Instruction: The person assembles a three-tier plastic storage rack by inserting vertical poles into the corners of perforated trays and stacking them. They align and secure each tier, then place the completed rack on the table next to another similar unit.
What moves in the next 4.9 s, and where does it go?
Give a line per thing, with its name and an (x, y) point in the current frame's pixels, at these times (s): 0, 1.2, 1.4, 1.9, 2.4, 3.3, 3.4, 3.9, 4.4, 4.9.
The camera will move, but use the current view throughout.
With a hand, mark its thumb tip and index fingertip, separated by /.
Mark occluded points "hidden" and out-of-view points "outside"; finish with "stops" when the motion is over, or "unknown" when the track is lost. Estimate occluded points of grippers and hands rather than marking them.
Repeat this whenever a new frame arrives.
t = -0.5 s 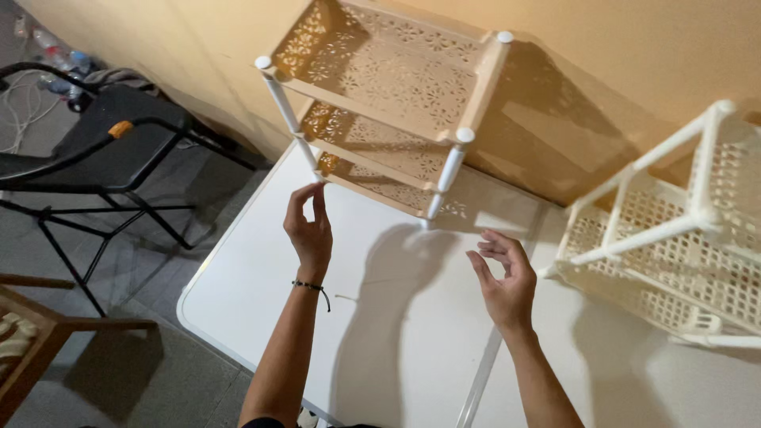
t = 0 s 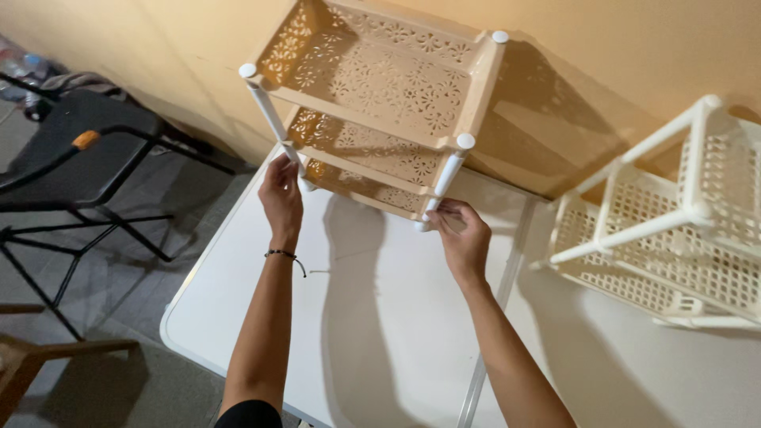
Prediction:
tan three-tier plastic rack: (369, 119) (353, 141) stops
left hand: (294, 165)/(289, 153) (302, 185)/(289, 170) (319, 217)/(305, 200) (379, 310)/(372, 270) (389, 344)/(374, 287) (315, 368)/(285, 318) (307, 358)/(288, 313) (361, 350)/(360, 303) (438, 353)/(454, 307) (415, 339)/(424, 294)
right hand: (429, 212)/(438, 203) (434, 228)/(450, 214) (434, 265)/(462, 238) (438, 335)/(495, 291) (434, 354)/(494, 311) (371, 361)/(405, 303) (371, 357)/(403, 299) (432, 354)/(479, 308) (544, 393)/(603, 358) (516, 374)/(566, 335)

